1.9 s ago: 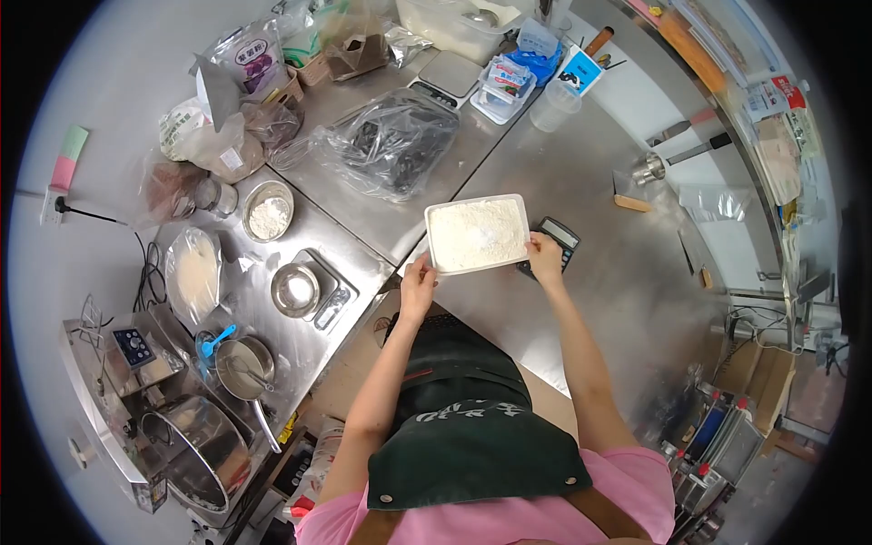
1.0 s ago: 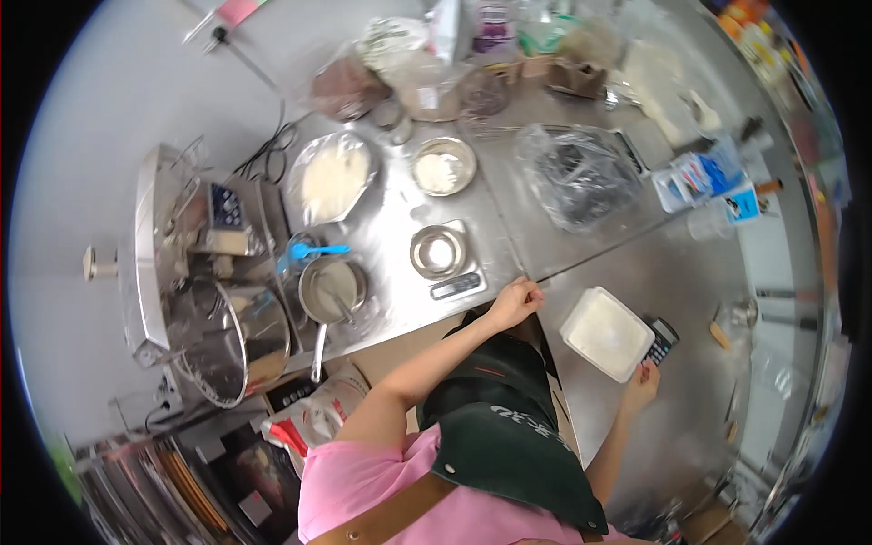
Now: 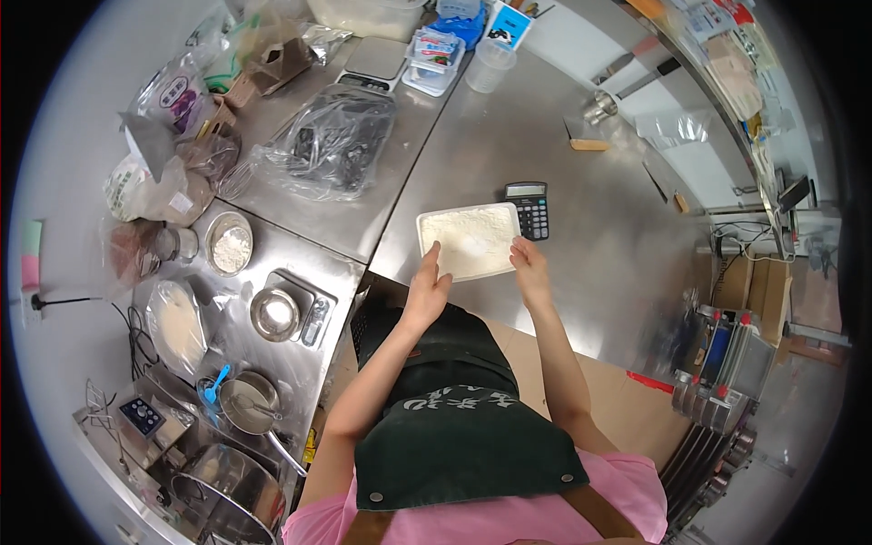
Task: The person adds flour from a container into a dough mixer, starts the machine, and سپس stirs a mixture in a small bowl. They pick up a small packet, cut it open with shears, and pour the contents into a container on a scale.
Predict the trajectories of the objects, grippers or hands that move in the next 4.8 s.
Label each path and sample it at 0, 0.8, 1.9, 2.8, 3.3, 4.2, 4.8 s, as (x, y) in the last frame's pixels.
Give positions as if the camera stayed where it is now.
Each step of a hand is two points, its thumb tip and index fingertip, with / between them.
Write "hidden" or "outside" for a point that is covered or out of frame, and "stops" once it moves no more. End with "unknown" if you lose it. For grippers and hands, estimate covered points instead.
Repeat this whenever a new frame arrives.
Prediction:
left hand: (444, 276)/(435, 243) (431, 276)/(420, 245) (449, 263)/(432, 239) (439, 258)/(440, 228) (441, 244)/(439, 221) (446, 255)/(436, 239) (452, 253)/(440, 234)
right hand: (512, 256)/(514, 239) (510, 255)/(509, 238) (496, 248)/(494, 228) (492, 260)/(477, 247) (488, 246)/(483, 232) (486, 246)/(481, 238) (484, 255)/(476, 233)

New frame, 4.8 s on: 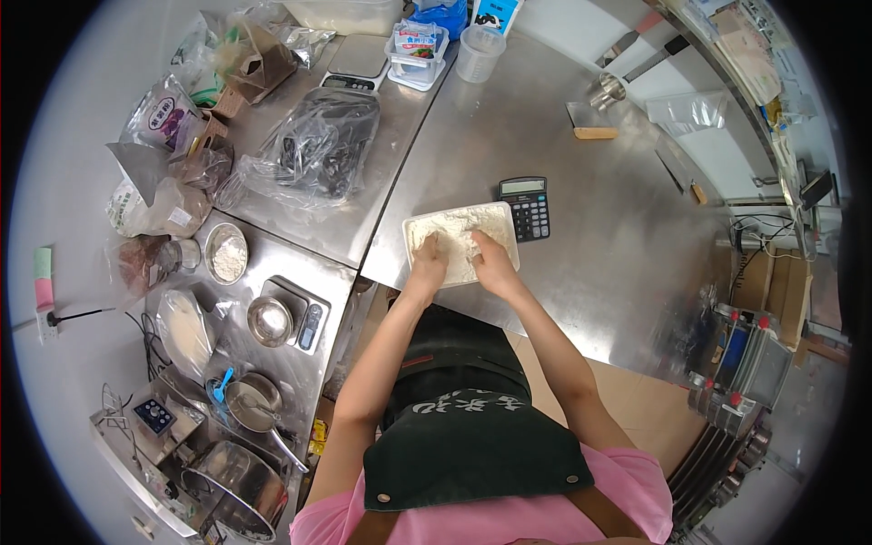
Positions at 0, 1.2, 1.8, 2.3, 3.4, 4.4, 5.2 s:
left hand: (445, 256)/(434, 234) (435, 256)/(437, 231) (438, 252)/(432, 233) (436, 261)/(424, 239) (438, 277)/(432, 253) stops
right hand: (478, 256)/(469, 234) (464, 250)/(454, 236) (485, 242)/(483, 232) (470, 246)/(466, 229) (499, 256)/(491, 242) (444, 264)/(430, 247) (476, 248)/(459, 229)

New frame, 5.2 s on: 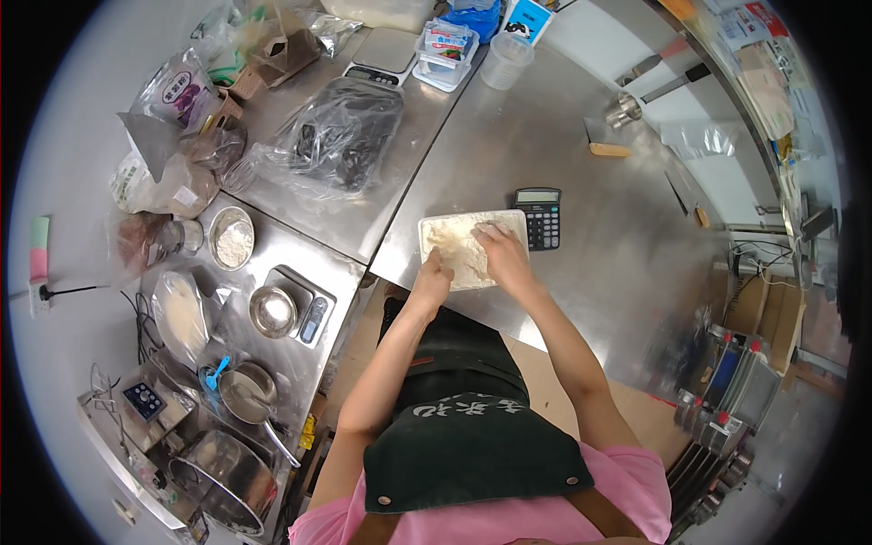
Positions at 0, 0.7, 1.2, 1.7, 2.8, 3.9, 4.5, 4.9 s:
white rectangular plastic container: (473, 251) (473, 251) (473, 251) (475, 249) (446, 328) (246, 510) (236, 481) (240, 491)
left hand: (449, 272)/(438, 250) (460, 270)/(449, 245) (525, 290)/(513, 251) (427, 269)/(418, 265) (394, 374)/(388, 337) (215, 511)/(228, 502) (220, 483)/(225, 467) (229, 501)/(231, 481)
right hand: (489, 253)/(474, 233) (505, 254)/(497, 237) (535, 244)/(506, 243) (513, 253)/(512, 246) (503, 330)/(502, 297) (231, 507)/(259, 496) (225, 477)/(262, 484) (234, 494)/(260, 483)

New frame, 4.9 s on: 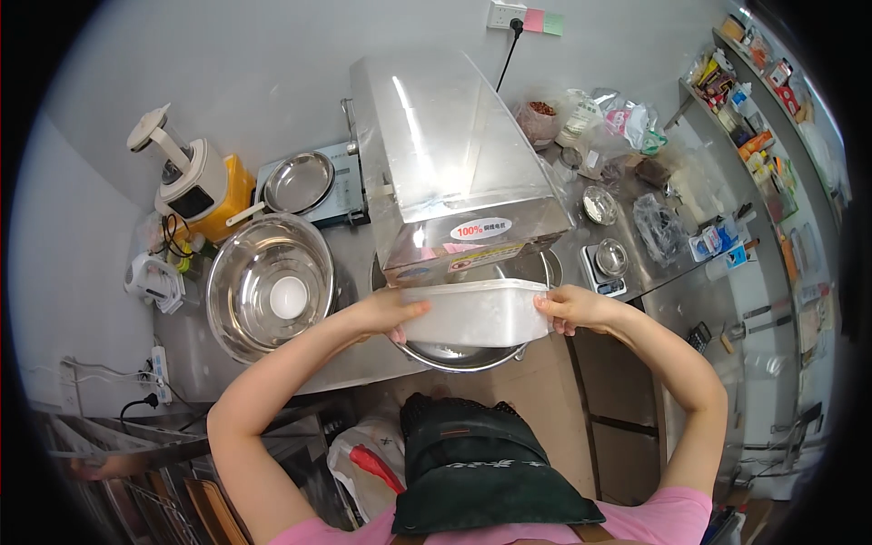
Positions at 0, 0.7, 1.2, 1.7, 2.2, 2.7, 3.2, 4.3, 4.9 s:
white rectangular plastic container: (476, 313) (491, 307) (497, 326) (503, 315) (505, 310) (502, 325) (615, 336) (689, 289) (689, 289)
mixer wire safety guard: (349, 123) (349, 123) (349, 123) (349, 123) (349, 123) (349, 123) (349, 123) (349, 123) (382, 24)
left hand: (433, 306)/(411, 303) (442, 315)/(422, 326) (441, 324)/(421, 320) (442, 324)/(427, 325) (438, 331)/(408, 304) (433, 347)/(411, 311) (426, 337)/(427, 329) (436, 375)/(427, 347) (476, 279)/(480, 232)
right hand: (531, 299)/(544, 322) (552, 281)/(565, 301) (562, 305)/(557, 284) (568, 283)/(562, 276) (571, 284)/(566, 280) (574, 297)/(565, 284) (661, 372)/(666, 368) (473, 91)/(466, 95) (534, 72)/(529, 72)

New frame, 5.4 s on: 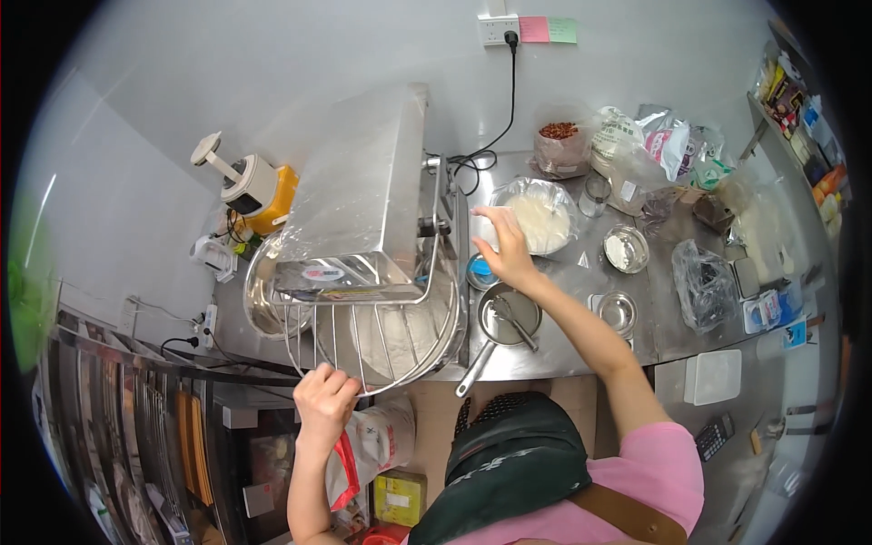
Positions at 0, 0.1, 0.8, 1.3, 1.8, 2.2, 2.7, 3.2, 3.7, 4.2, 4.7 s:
mixer wire safety guard: (368, 334) (377, 336) (423, 311) stops
left hand: (356, 391)/(351, 388) (372, 396)/(365, 393) (361, 371)/(345, 361) (362, 229)/(320, 219) (350, 228)/(314, 212) (347, 233)/(319, 210) (346, 228)/(329, 204) (347, 228)/(340, 212) (346, 225)/(342, 215) stops
right hand: (471, 243)/(475, 214) (471, 233)/(478, 208) (462, 206)/(465, 193) (454, 203)/(446, 197) (469, 229)/(464, 211) (462, 239)/(460, 216) stops

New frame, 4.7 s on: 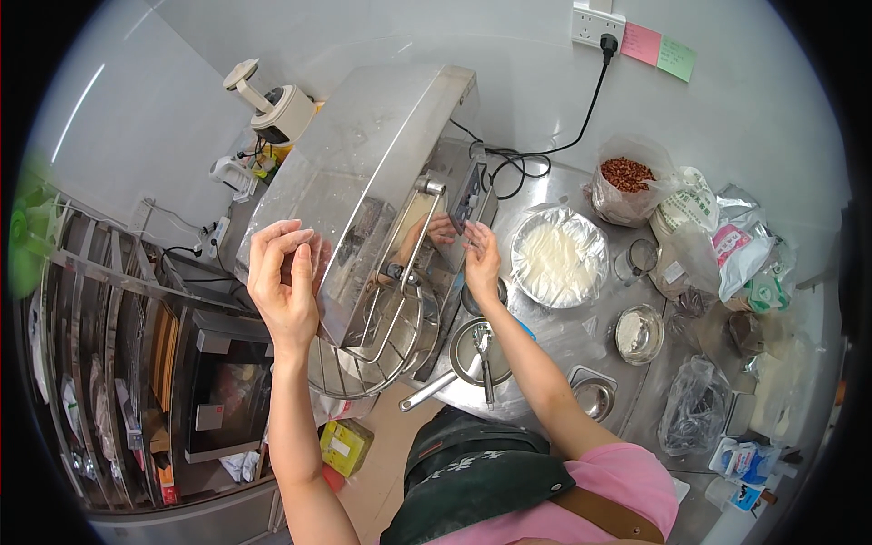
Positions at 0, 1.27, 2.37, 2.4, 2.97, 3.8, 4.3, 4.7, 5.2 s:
left hand: (302, 246)/(305, 236) (300, 245)/(307, 238) (299, 251)/(303, 242) (297, 253)/(302, 243) (294, 268)/(299, 257) (310, 242)/(310, 229) (453, 306)/(473, 280) (584, 355)/(598, 328) (576, 372)/(586, 346)

